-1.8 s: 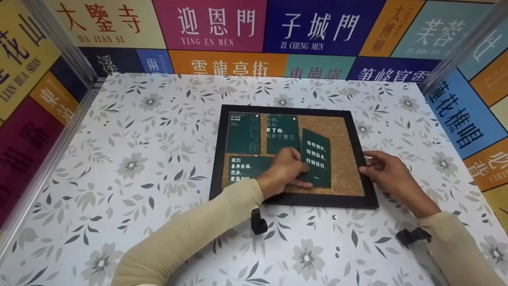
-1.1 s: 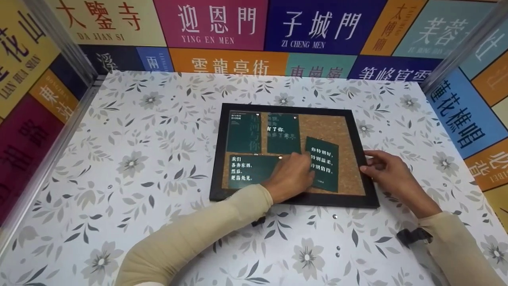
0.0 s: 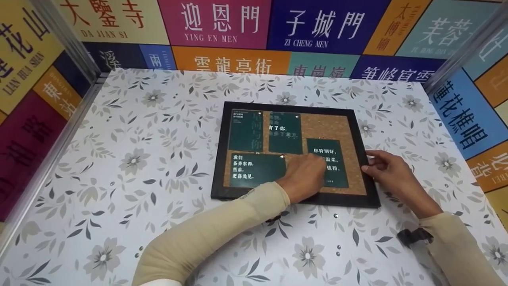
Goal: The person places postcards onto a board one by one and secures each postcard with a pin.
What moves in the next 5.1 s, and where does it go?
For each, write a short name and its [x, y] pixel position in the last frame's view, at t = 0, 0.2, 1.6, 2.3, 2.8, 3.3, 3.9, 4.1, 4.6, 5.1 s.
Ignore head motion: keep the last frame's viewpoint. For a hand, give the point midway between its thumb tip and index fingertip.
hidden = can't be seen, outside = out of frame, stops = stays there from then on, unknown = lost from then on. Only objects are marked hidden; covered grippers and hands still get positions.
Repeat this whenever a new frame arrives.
right hand: [368, 155] [368, 155] [369, 156] [356, 180] [345, 196] [340, 211] [339, 218] [339, 215] [343, 211] [345, 211]

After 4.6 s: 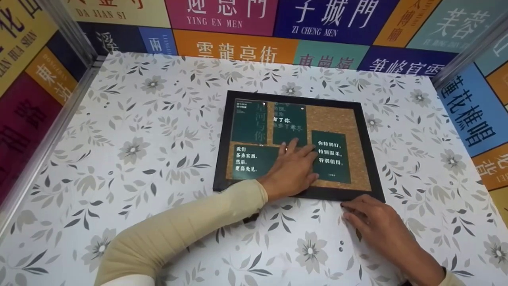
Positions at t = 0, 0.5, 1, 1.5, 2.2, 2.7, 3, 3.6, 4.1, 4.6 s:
small silver thumbtack: [342, 206] [337, 204] [336, 206] [339, 207] [352, 178] [349, 164] [350, 156] [350, 142] [345, 137] [344, 137]
right hand: [347, 207] [349, 206] [340, 204] [346, 205] [356, 177] [353, 162] [354, 154] [355, 140] [352, 133] [350, 133]

